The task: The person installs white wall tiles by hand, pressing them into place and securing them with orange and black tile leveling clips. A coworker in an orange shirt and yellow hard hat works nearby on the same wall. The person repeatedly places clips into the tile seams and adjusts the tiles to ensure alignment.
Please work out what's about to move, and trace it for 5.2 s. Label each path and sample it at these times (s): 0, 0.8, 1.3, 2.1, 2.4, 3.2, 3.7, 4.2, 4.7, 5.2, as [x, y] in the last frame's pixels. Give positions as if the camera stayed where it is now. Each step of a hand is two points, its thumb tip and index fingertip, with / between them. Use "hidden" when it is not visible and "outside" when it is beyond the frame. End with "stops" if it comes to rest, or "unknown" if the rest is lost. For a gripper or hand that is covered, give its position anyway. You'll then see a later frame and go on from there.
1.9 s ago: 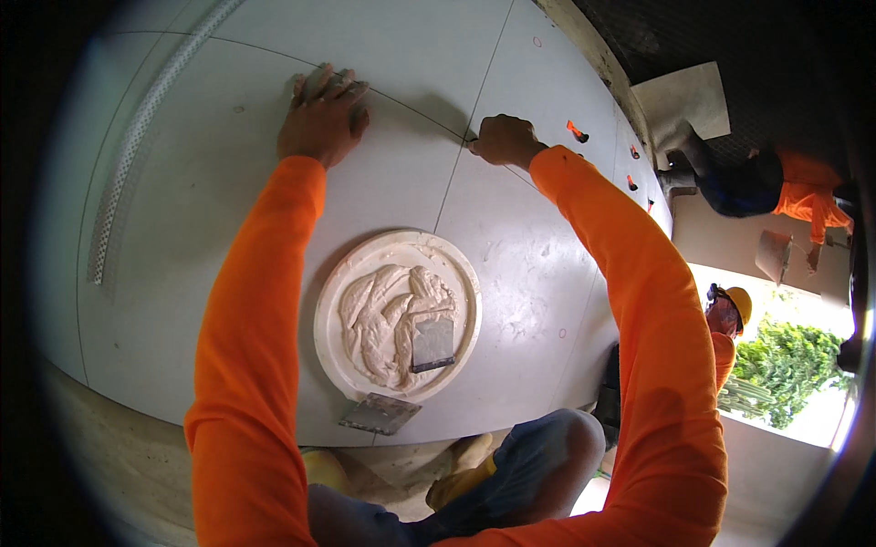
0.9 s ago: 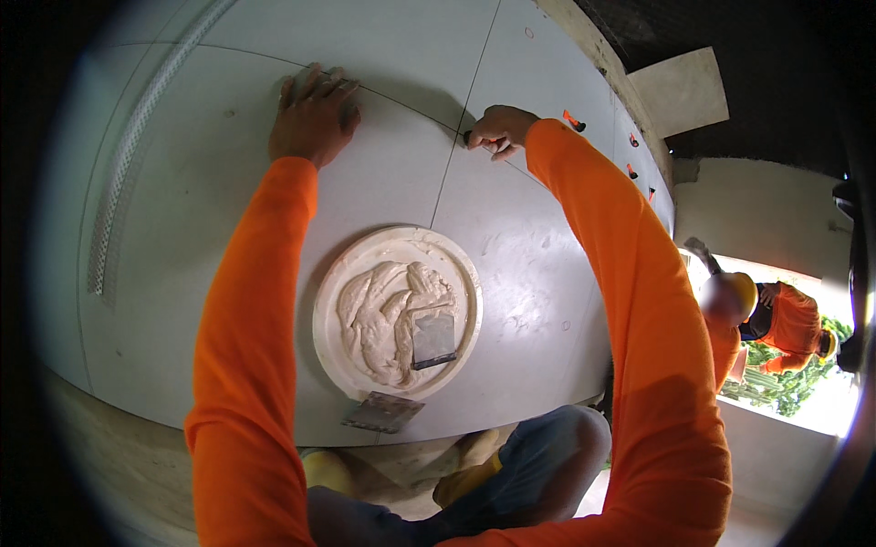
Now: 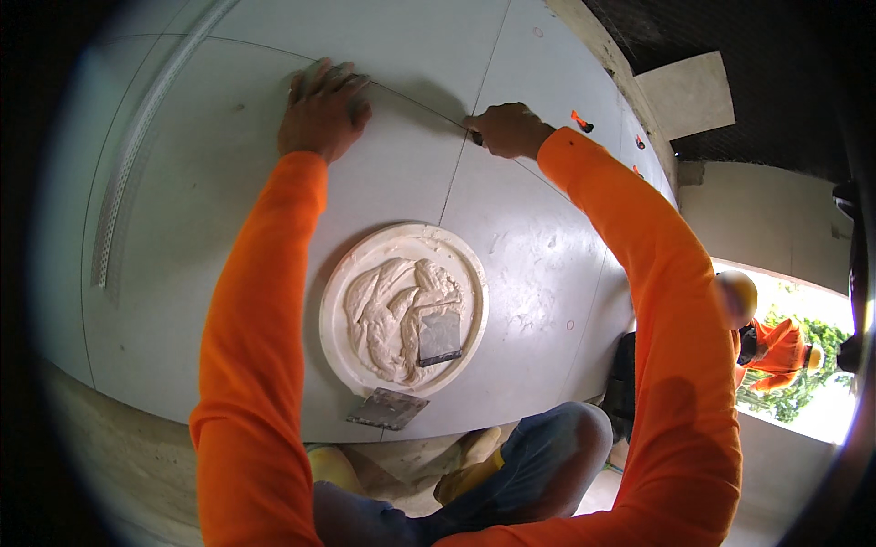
right hand: [477, 144]/[482, 135] [494, 141]/[496, 139] [481, 138]/[485, 135] [488, 147]/[486, 138] [472, 129]/[490, 148] [484, 134]/[487, 139] [484, 142]/[495, 140] [487, 139]/[496, 138] [488, 138]/[488, 136] [480, 140]/[475, 128]

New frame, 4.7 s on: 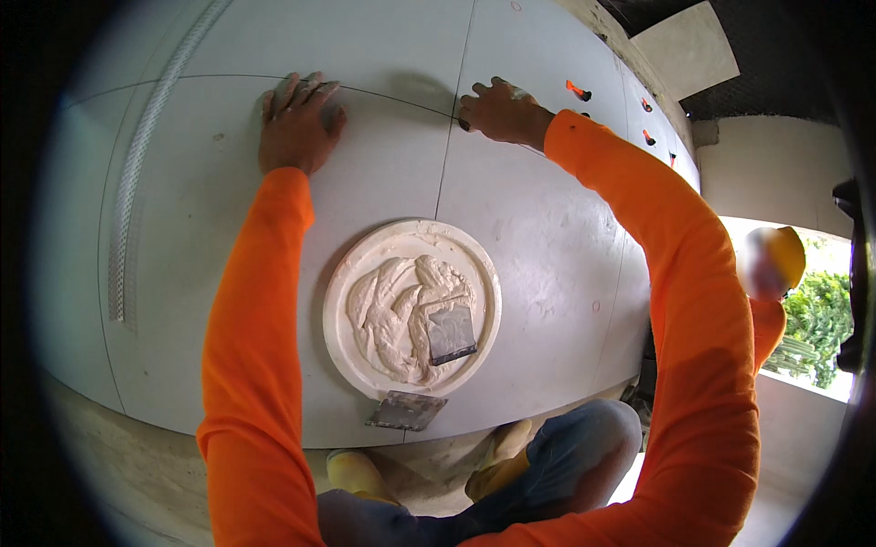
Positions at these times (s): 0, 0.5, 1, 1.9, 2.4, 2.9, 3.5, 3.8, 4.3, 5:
orange and black tile leveling clip: [465, 122] [461, 120] [460, 115] [436, 106] [446, 108] stops
left hand: [336, 110]/[330, 83] [336, 110]/[330, 83] [327, 112]/[322, 82] [434, 116]/[430, 101] [438, 118]/[446, 97] [446, 123]/[443, 102] [437, 118]/[430, 101] [444, 128]/[440, 98] [443, 119]/[443, 97] [447, 107]/[441, 102]
right hand: [478, 122]/[479, 119] [471, 125]/[464, 113] [521, 174]/[535, 151] [515, 264]/[521, 227] [517, 264]/[524, 230] unknown

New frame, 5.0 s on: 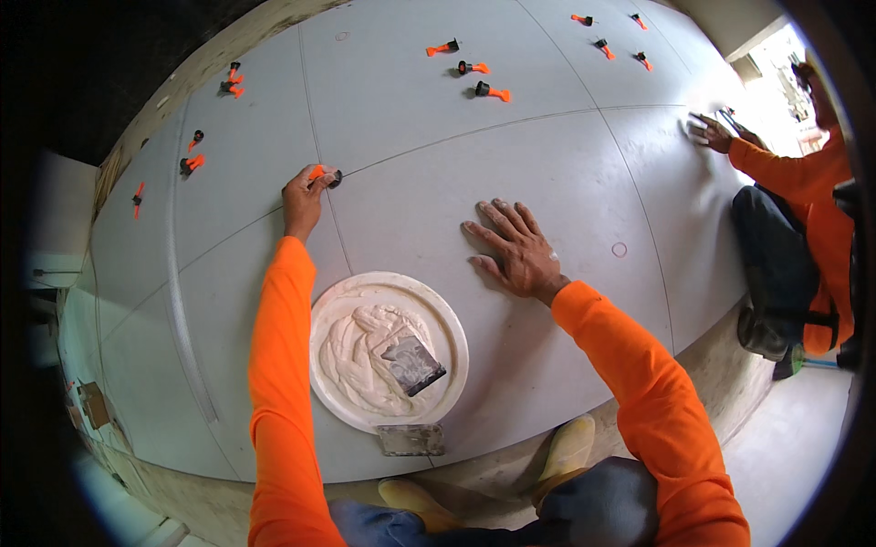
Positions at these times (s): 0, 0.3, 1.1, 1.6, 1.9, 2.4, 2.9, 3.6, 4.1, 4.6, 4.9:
orange and black tile leveling clip: [326, 176] [329, 172] [319, 179] [317, 179] [314, 179] [323, 177] [312, 181] [320, 181] [341, 168] [353, 151] [350, 148]
left hand: [332, 173]/[330, 170] [327, 172]/[324, 167] [322, 173]/[320, 172] [320, 172]/[318, 169] [314, 171]/[309, 169] [313, 177]/[306, 174] [309, 182]/[304, 176] [270, 250]/[250, 237] [272, 239]/[250, 231] [268, 236]/[249, 227] [265, 236]/[246, 227]
right hand: [479, 257]/[470, 223] [479, 257]/[470, 223] [476, 255]/[466, 224] [476, 253]/[467, 224] [475, 254]/[466, 223] [476, 253]/[468, 222] [475, 252]/[466, 219] [442, 221]/[438, 191] [346, 166]/[344, 171] [352, 151]/[357, 150] [351, 151]/[358, 146]

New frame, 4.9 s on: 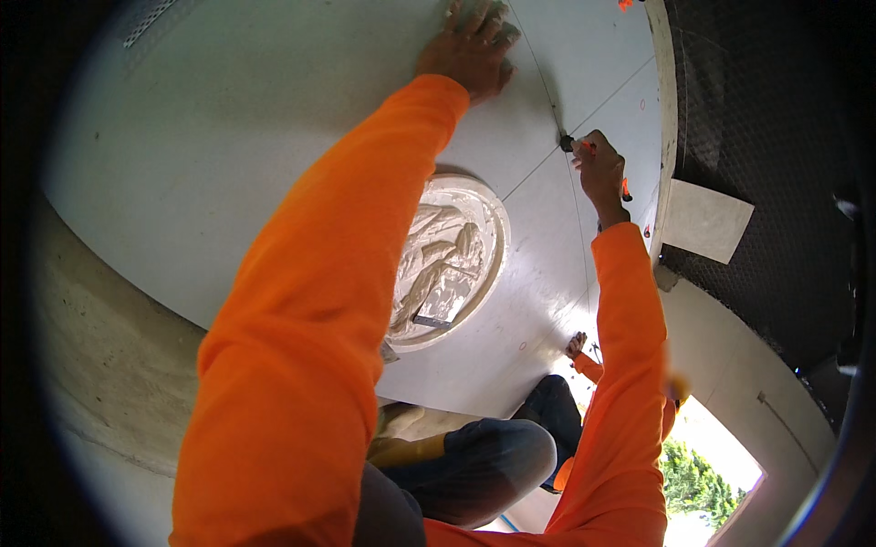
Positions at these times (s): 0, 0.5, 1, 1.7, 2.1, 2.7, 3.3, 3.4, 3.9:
orange and black tile leveling clip: [576, 144] [577, 148] [567, 154] [560, 159] [563, 150] [571, 155] [584, 157] [586, 177] [604, 223]
left hand: [511, 62]/[511, 24] [510, 62]/[511, 23] [501, 64]/[504, 27] [494, 59]/[495, 16] [497, 61]/[499, 18] [504, 56]/[499, 12] [496, 61]/[495, 16] [492, 60]/[493, 16] [469, 49]/[475, 5]
right hand: [575, 145]/[578, 151] [581, 150]/[582, 152] [575, 162]/[574, 160] [569, 169]/[568, 168] [572, 150]/[571, 150] [577, 156]/[577, 157] [593, 162]/[593, 161] [596, 183]/[596, 180] [523, 242]/[545, 229]

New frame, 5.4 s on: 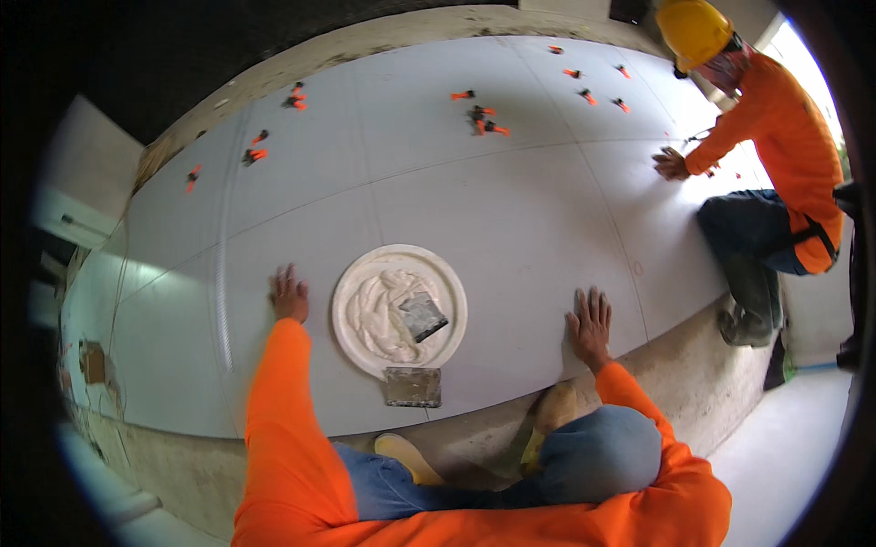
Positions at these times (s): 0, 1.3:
left hand: [303, 284]/[289, 265] [361, 316]/[356, 311]
right hand: [569, 314]/[581, 290] [449, 372]/[457, 372]

